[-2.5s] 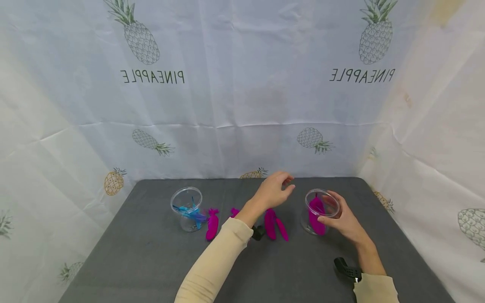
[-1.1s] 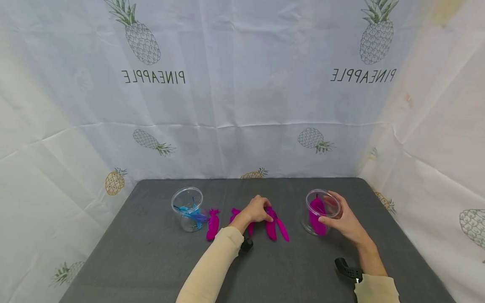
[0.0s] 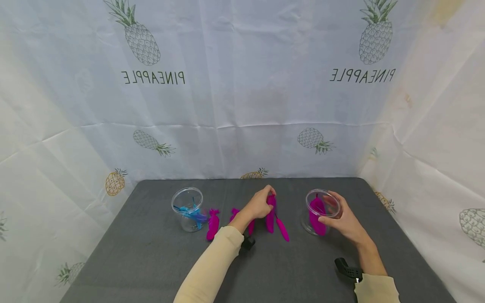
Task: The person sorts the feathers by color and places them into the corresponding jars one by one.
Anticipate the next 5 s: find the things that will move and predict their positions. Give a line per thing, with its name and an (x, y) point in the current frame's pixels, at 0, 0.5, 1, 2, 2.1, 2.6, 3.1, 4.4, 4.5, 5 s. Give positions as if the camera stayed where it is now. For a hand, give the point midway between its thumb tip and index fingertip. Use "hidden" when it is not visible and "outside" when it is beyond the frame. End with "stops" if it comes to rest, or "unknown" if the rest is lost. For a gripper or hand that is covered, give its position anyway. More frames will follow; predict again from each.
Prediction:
broad magenta feather: (271, 214) (281, 200) (296, 190) (318, 201) (319, 202) (319, 207) (317, 211) hidden hidden hidden
left hand: (274, 202) (286, 187) (300, 176) (321, 189) (321, 192) (325, 199) (323, 198) (279, 206) (279, 208) (278, 217)

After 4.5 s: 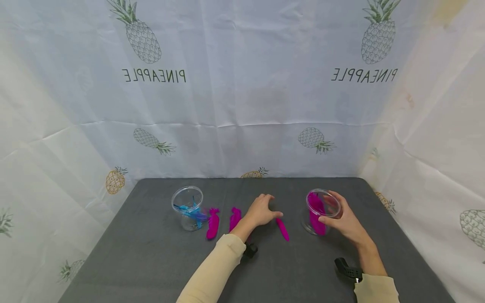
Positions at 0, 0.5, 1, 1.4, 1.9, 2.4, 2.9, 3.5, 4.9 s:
slim magenta feather: (282, 227) (282, 227) (282, 227) (282, 227) (282, 227) (283, 230) (284, 220) (295, 206) hidden
left hand: (279, 208) (279, 216) (281, 220) (281, 221) (280, 223) (283, 221) (289, 210) (300, 192) (313, 197)

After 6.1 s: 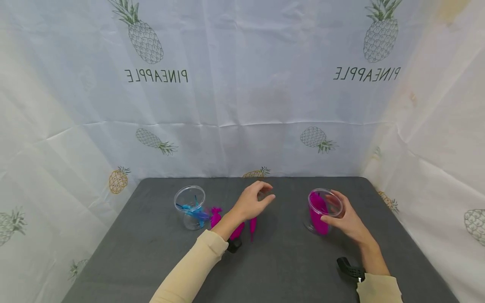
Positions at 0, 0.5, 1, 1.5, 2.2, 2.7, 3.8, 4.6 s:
left hand: (274, 194) (266, 202) (261, 218) (258, 232) (255, 234) stops

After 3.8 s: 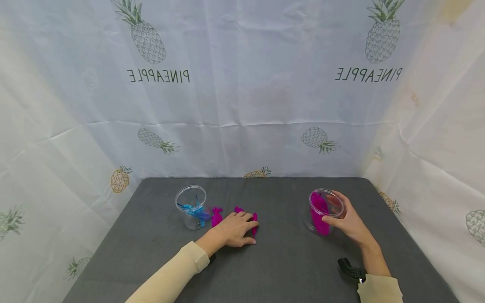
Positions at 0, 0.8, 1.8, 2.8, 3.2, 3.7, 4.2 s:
small thin magenta feather: (255, 226) (254, 229) (260, 236) (272, 215) (278, 206) (288, 195) (301, 198)
left hand: (258, 236) (255, 235) (260, 239) (266, 228) (278, 211) (294, 195) (309, 185)

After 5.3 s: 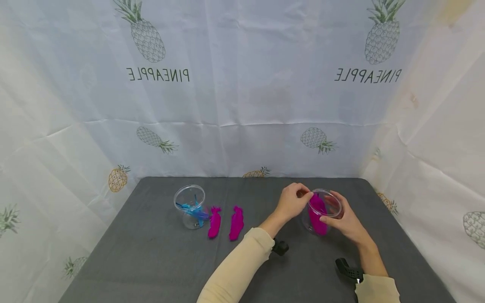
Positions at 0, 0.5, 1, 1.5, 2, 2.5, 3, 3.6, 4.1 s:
left hand: (314, 196) (299, 189) (276, 187) (254, 196) (242, 205) (241, 216) (241, 219) (243, 217) (249, 210)

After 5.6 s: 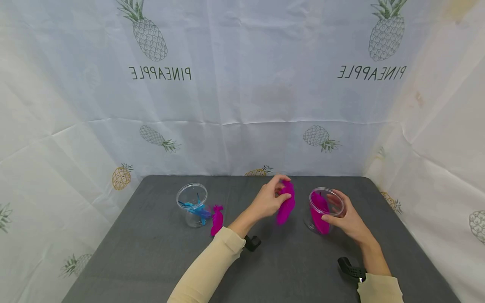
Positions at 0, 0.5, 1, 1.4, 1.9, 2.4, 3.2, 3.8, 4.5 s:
large magenta feather: (286, 203) (301, 189) (314, 190) (318, 199) (320, 211) hidden hidden hidden hidden
left hand: (292, 190) (306, 174) (312, 171) (316, 180) (318, 191) (302, 186) (268, 192) (245, 199) (233, 213)

